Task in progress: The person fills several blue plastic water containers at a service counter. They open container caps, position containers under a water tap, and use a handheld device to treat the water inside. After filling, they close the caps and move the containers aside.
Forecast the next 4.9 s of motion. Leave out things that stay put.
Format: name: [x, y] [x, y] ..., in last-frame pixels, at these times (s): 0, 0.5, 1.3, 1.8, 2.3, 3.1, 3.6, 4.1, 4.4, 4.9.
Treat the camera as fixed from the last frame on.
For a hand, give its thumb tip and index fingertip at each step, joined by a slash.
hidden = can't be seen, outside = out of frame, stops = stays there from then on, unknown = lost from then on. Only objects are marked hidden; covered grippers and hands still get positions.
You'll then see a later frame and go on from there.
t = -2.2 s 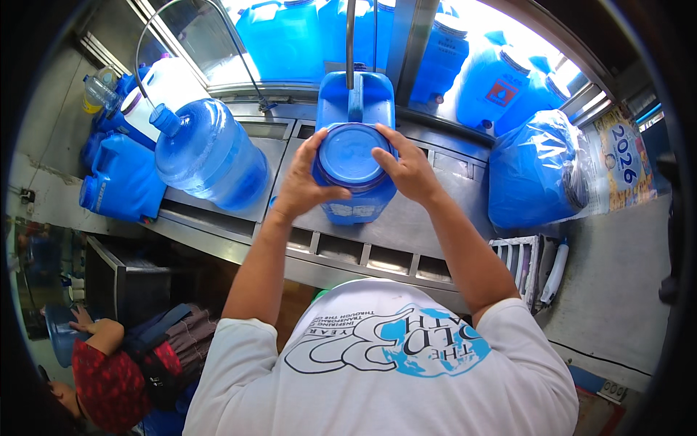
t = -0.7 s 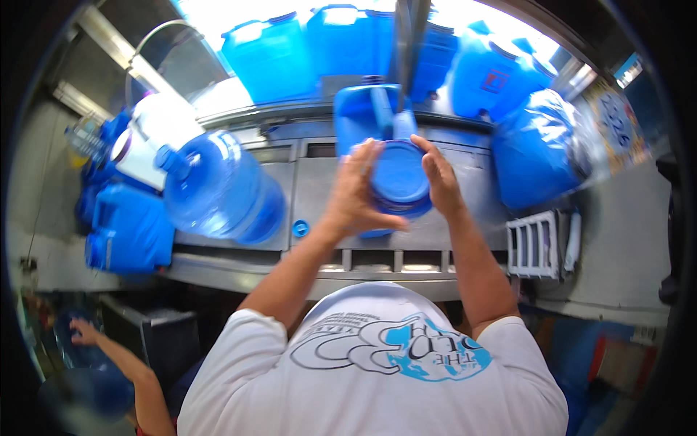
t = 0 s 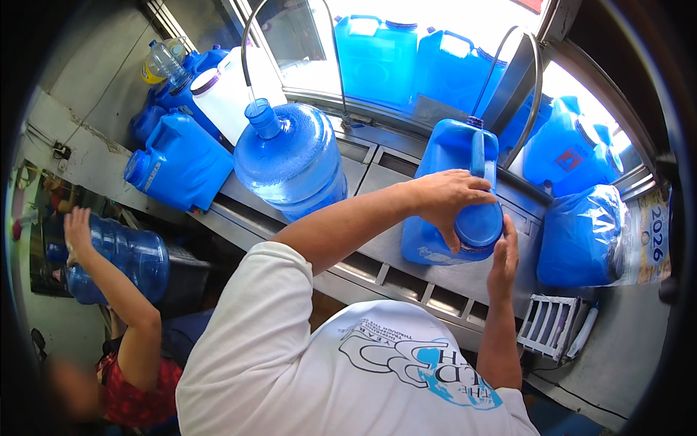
blue rectangular water container: [452, 187] [456, 189] [452, 182] [449, 177] [449, 176] [445, 174] [436, 156] [453, 171] [491, 200] [551, 226]
large round blue screw lid: [478, 221] [479, 218] [480, 217] [481, 214] [479, 213] [460, 190] [447, 165] [468, 180] [492, 228] [576, 243]
left hand: [448, 246]/[497, 198] [466, 255]/[472, 184] [467, 255]/[502, 210] [475, 256]/[499, 209] [470, 255]/[499, 213] [382, 141]/[362, 126] [380, 143]/[362, 128] [401, 262]/[407, 212] [406, 281]/[416, 214] [503, 300]/[496, 240]
right hand: [504, 236]/[502, 212] [513, 224]/[504, 201] [506, 239]/[505, 210] [504, 231]/[502, 204] [514, 236]/[505, 211] [509, 240]/[514, 222] [504, 242]/[515, 197] [509, 215]/[490, 195] [491, 254]/[498, 227] [554, 256]/[574, 245]

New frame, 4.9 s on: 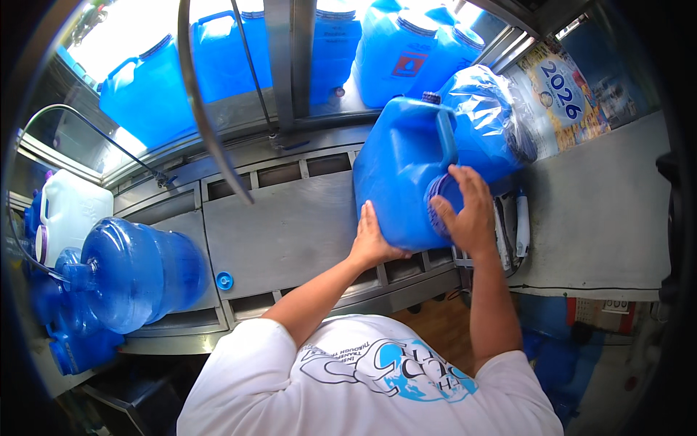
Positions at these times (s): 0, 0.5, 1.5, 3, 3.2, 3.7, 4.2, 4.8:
blue rectangular water container: [407, 174] [421, 126] [415, 140] stops
large round blue screw lid: [446, 205] [463, 131] [469, 141] stops
small light-blue bottle cap: [224, 281] [224, 281] [224, 281] [232, 220] [121, 224] [74, 255] [80, 249] [84, 244]
left hand: [408, 256]/[362, 201] [424, 191]/[383, 153] [99, 298]/[91, 292] [103, 311]/[83, 310] [82, 308]/[75, 296] [77, 251]/[87, 242] [79, 249]/[82, 241] [77, 237]/[87, 237]
right hand: [434, 199]/[456, 168] [451, 122]/[457, 103] [212, 210]/[206, 198] [227, 227]/[238, 209] [130, 226]/[136, 195] [81, 262]/[80, 237] [76, 240]/[88, 239] [75, 235]/[86, 236]

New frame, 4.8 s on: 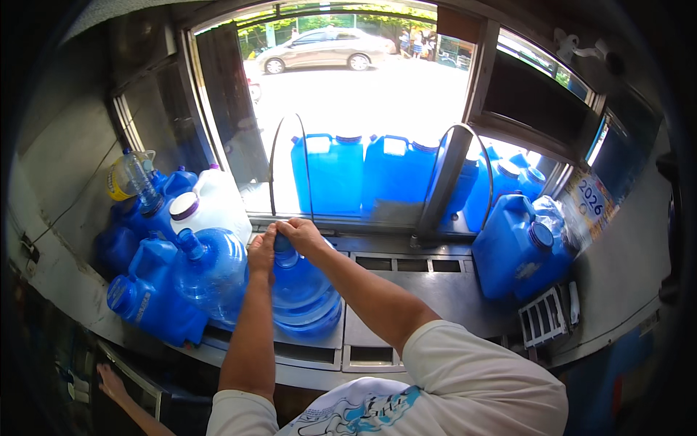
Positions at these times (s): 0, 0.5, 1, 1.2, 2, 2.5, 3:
left hand: [271, 225]/[275, 233] [268, 222]/[274, 230] [268, 224]/[273, 233] [268, 223]/[273, 233] [298, 253]/[266, 229] [295, 237]/[279, 232] [195, 228]/[157, 235]
right hand: [277, 222]/[278, 230] [277, 221]/[277, 229] [277, 223]/[276, 230] [277, 223]/[276, 230] [284, 227]/[279, 235] [297, 247]/[291, 240] [299, 249]/[292, 240]

